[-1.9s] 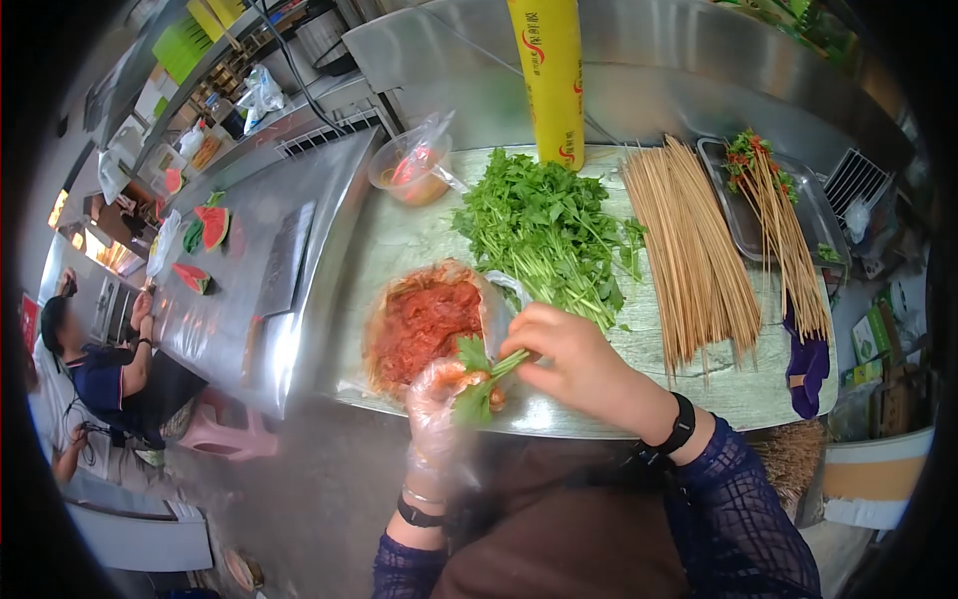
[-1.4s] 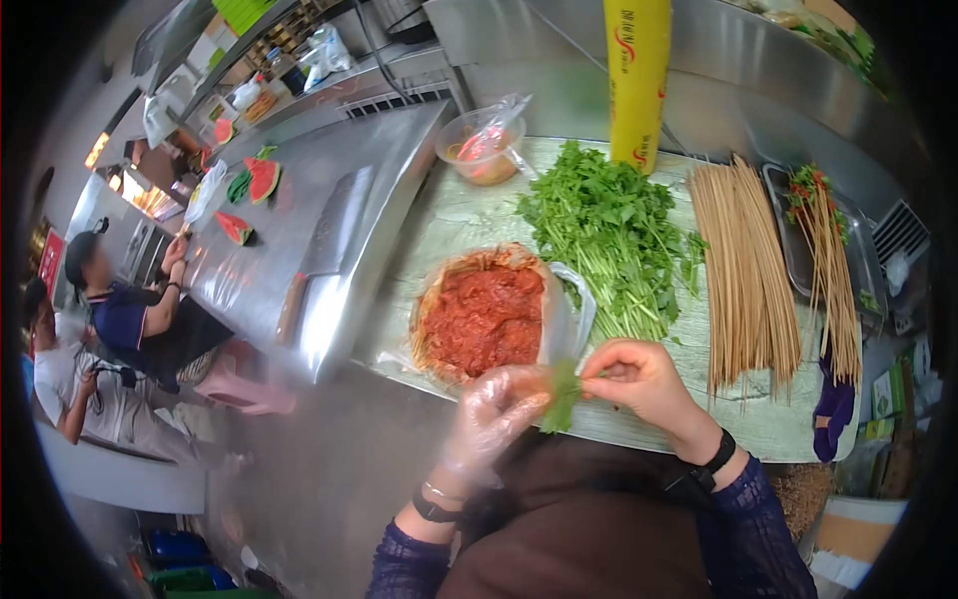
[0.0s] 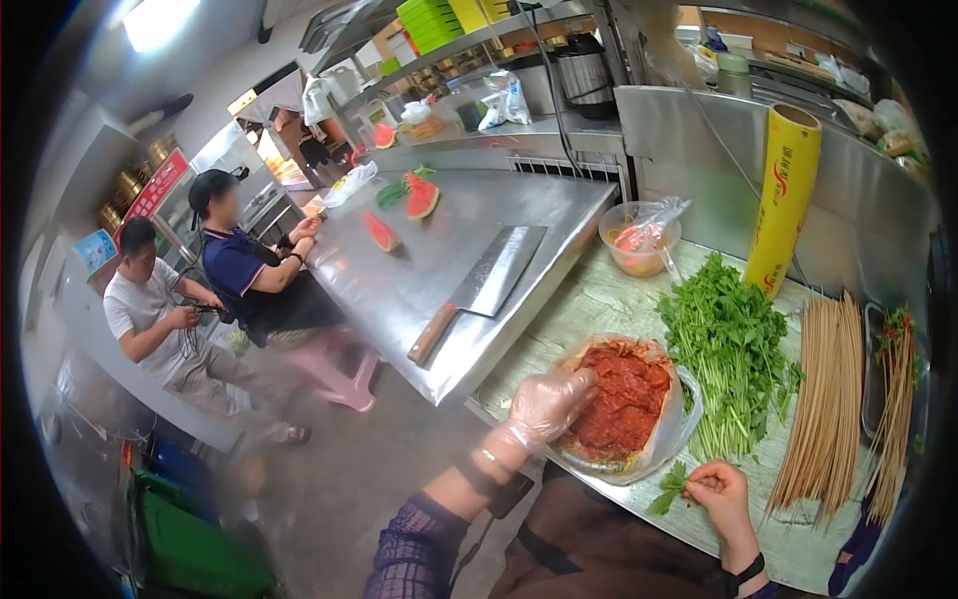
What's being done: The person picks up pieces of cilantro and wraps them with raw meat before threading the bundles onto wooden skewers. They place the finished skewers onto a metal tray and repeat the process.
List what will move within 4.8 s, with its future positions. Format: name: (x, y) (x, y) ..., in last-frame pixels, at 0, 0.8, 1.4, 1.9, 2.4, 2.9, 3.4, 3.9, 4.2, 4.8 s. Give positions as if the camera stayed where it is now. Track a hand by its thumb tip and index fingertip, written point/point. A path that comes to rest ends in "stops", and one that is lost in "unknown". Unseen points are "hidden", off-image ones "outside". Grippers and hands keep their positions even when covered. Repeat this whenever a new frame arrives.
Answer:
cilantro sprig: (671, 485) (663, 486) (651, 460) (648, 442) (651, 437) (640, 435) (613, 419) (632, 438) (633, 440) (627, 426)
marinated meat slice: (584, 380) (621, 415) (654, 438) (655, 428) (662, 430) (647, 427) (616, 414) (640, 426) (643, 428) (632, 422)
pair of wooden skewers: hidden hidden hidden hidden (825, 422) (796, 424) (730, 428) (773, 423) (780, 414) (763, 449)
left hand: (583, 392)/(586, 386) (628, 417)/(635, 415) (648, 445)/(664, 436) (648, 436)/(658, 423) (644, 435)/(660, 419) (634, 433)/(646, 417) (620, 418)/(613, 394) (635, 433)/(643, 417) (631, 429)/(642, 413) (632, 426)/(635, 406)
right hand: (689, 486)/(695, 479) (687, 484)/(688, 476) (676, 451)/(679, 445) (727, 427)/(731, 418) (828, 420)/(832, 427) (807, 410)/(803, 412) (685, 448)/(689, 438) (741, 407)/(721, 410) (734, 403)/(716, 410) (732, 426)/(711, 425)

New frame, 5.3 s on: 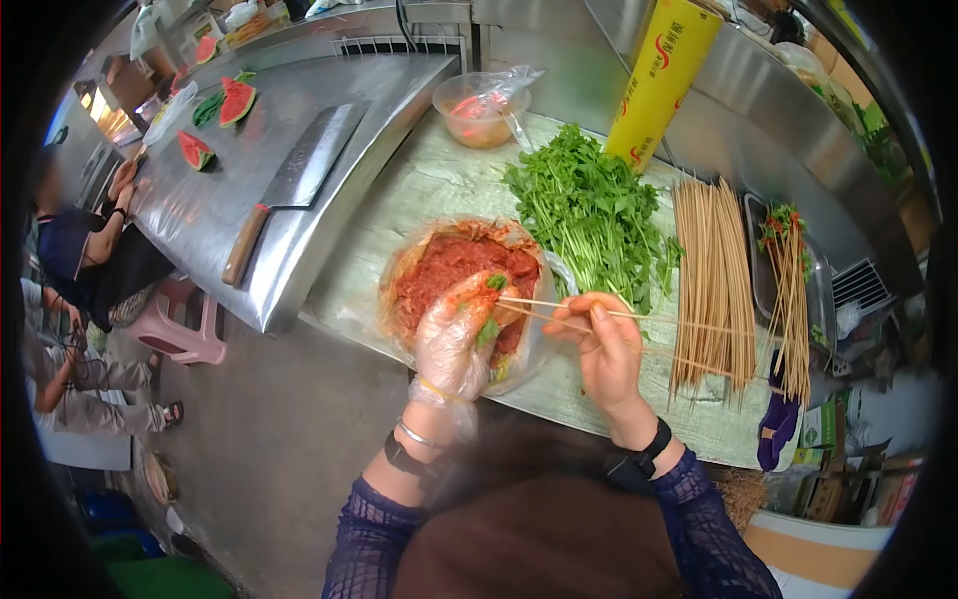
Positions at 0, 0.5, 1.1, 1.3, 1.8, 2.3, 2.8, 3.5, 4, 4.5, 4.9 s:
cilantro sprig: (491, 307) (488, 307) (507, 318) (521, 299) (831, 226) (817, 226) hidden hidden hidden hidden hidden
marinated meat slice: (489, 299) (486, 293) (509, 297) (519, 273) (837, 231) (821, 226) hidden hidden hidden hidden hidden
pair of wooden skewers: (647, 332) (646, 414) (648, 425) (647, 352) (836, 308) (816, 310) hidden hidden hidden hidden hidden
cilantro sprig: hidden hidden hidden hidden hidden hidden (663, 245) (677, 242) (679, 234) (675, 273) (664, 301)
left hand: (488, 306)/(489, 277) (476, 303)/(486, 275) (476, 291)/(491, 275) (489, 285)/(468, 250) (465, 300)/(462, 259) (503, 301)/(490, 261) (475, 298)/(479, 270) (479, 299)/(484, 273) (482, 300)/(488, 278) (482, 302)/(488, 280) (489, 301)/(495, 281)
right hand: (603, 307)/(577, 304) (565, 338)/(549, 330) (525, 326)/(514, 308) (619, 345)/(605, 334) (848, 311)/(842, 295) (805, 280)/(796, 272) (660, 247)/(662, 237) (680, 247)/(678, 252) (682, 240)/(682, 237) (679, 269)/(671, 272) (674, 274)/(659, 271)

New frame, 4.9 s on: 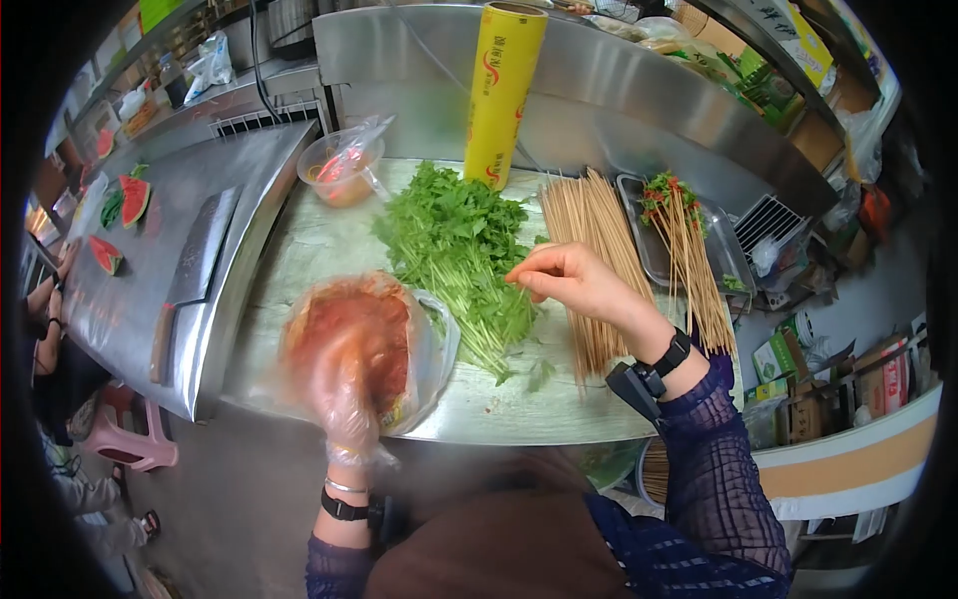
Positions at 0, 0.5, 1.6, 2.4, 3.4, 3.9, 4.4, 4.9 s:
cilantro sprig: (524, 307) (457, 359) (422, 354) (475, 402) (474, 404) (473, 406) (456, 405) (409, 385)
marinated meat slice: hidden hidden hidden (320, 332) (289, 316) (313, 337) (359, 355) (394, 360)
left hand: (356, 352)/(359, 332) (468, 383)/(461, 366) (399, 364)/(400, 353) (326, 348)/(323, 335) (295, 315)/(299, 313) (317, 336)/(318, 328) (358, 359)/(365, 350) (395, 381)/(396, 360)
right hand: (525, 279)/(512, 281) (457, 351)/(440, 339) (439, 362)/(428, 339) (488, 398)/(490, 391) (486, 398)/(488, 391) (486, 400)/(487, 393) (472, 398)/(472, 389) (413, 370)/(416, 360)

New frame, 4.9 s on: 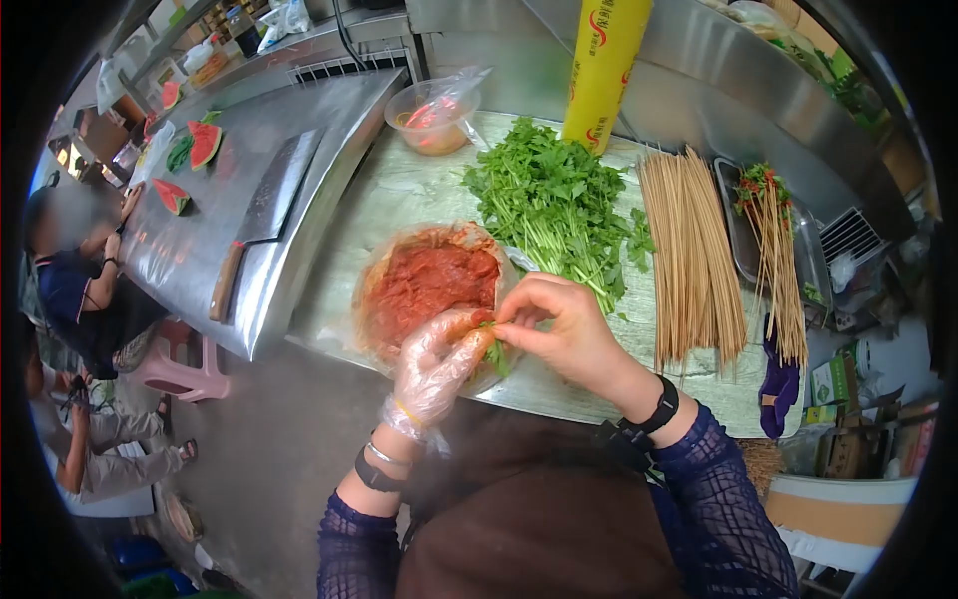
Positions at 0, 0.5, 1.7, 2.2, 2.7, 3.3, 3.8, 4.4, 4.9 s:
cilantro sprig: (495, 347) (491, 344) (488, 330) (442, 300) (483, 320) (489, 317) (465, 313) (454, 307) (444, 308)
marinated meat slice: (482, 319) (483, 313) (479, 319) (434, 299) (471, 300) (478, 308) (458, 305) (445, 305) (440, 308)
pair of wooden skewers: hidden hidden (700, 249) (589, 288) (641, 275) (663, 266) (646, 288) (623, 323) (590, 311)
left hand: (480, 341)/(483, 319) (483, 332)/(483, 316) (482, 321)/(480, 308) (434, 305)/(427, 289) (471, 316)/(468, 305) (476, 319)/(474, 296) (451, 317)/(457, 294) (442, 308)/(446, 284) (417, 315)/(438, 289)
right hand: (503, 332)/(508, 322) (499, 323)/(506, 316) (708, 236)/(697, 240) (586, 296)/(567, 290) (611, 251)/(579, 263) (588, 256)/(566, 274) (584, 266)/(556, 281) (573, 298)/(548, 306) (572, 291)/(546, 300)

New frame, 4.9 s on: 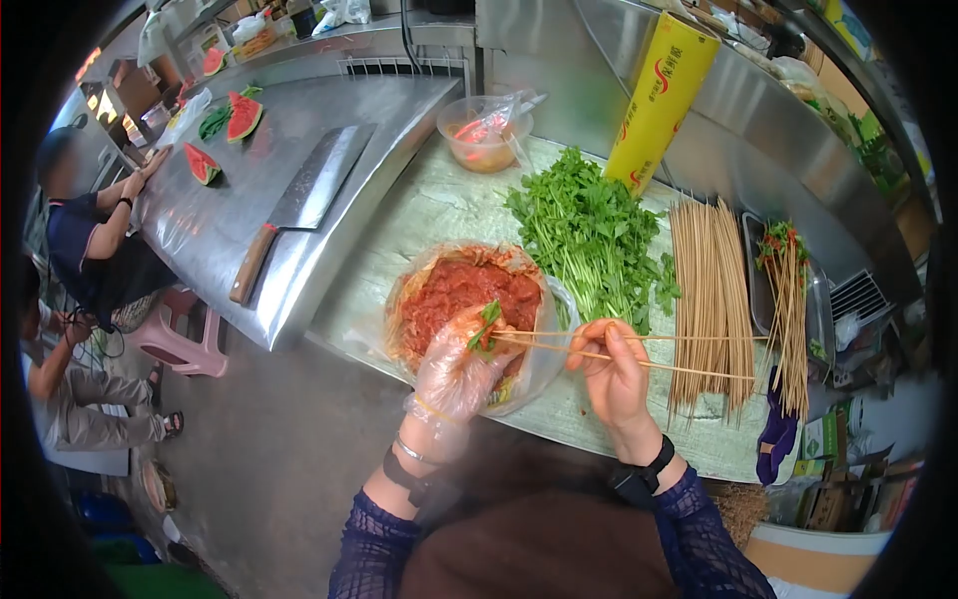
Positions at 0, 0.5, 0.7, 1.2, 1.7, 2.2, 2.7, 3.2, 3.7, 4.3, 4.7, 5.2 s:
cilantro sprig: (486, 328) (486, 320) (486, 318) (491, 321) (495, 318) (776, 214) (794, 237) hidden hidden hidden hidden hidden
marinated meat slice: (485, 328) (488, 320) (489, 319) (488, 323) (491, 324) (787, 222) (805, 243) hidden hidden hidden hidden hidden
pair of wooden skewers: (629, 349) (620, 359) (640, 373) (640, 442) (631, 468) (807, 331) (803, 323) hidden hidden hidden hidden hidden
cilantro sprig: hidden hidden hidden hidden hidden hidden hidden hidden (648, 262) (667, 268) (673, 276) (603, 351)
left hand: (466, 332)/(486, 309) (479, 335)/(481, 305) (454, 331)/(472, 300) (477, 327)/(473, 304) (476, 330)/(475, 310) (476, 321)/(460, 282) (483, 314)/(480, 288) (484, 323)/(478, 297) (474, 326)/(476, 304) (474, 327)/(478, 305) (473, 326)/(478, 306) (583, 377)/(577, 346)
right hand: (617, 328)/(591, 333) (605, 333)/(582, 333) (613, 340)/(588, 338) (568, 383)/(556, 374) (511, 366)/(509, 352) (815, 338)/(809, 316) (818, 304)/(810, 291) (642, 279)/(638, 277) (654, 250)/(645, 252) (677, 264)/(664, 264) (694, 254)/(680, 245) (613, 339)/(605, 330)

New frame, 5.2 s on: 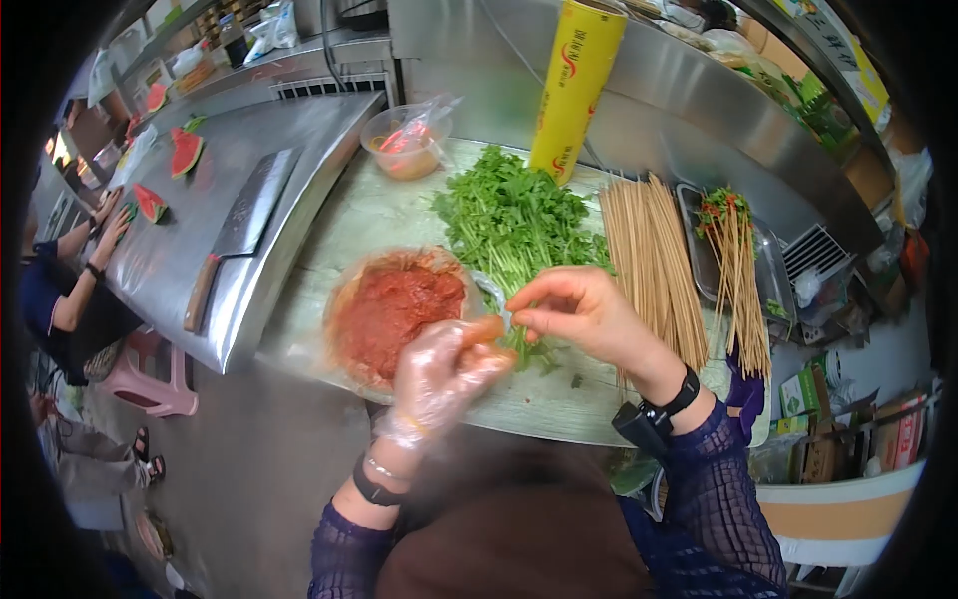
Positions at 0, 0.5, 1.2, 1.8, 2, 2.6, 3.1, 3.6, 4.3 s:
cilantro sprig: (516, 332) (488, 347) (477, 339) (505, 391) (510, 397) (508, 399) (509, 405) (512, 397) (452, 369)
marinated meat slice: hidden hidden hidden hidden hidden (349, 286) (390, 312) (401, 331) (449, 342)
left hand: (502, 361)/(492, 331) (473, 344)/(478, 339) (447, 347)/(448, 338) (360, 354)/(359, 338) (351, 320)/(350, 303) (351, 283)/(352, 282) (375, 317)/(382, 298) (404, 335)/(403, 327) (448, 360)/(452, 344)
right hand: (524, 319)/(516, 312) (499, 341)/(494, 327) (491, 336)/(486, 308) (522, 385)/(521, 377) (524, 391)/(525, 382) (523, 391)/(524, 383) (522, 394)/(523, 386) (528, 388)/(530, 380) (477, 352)/(475, 341)

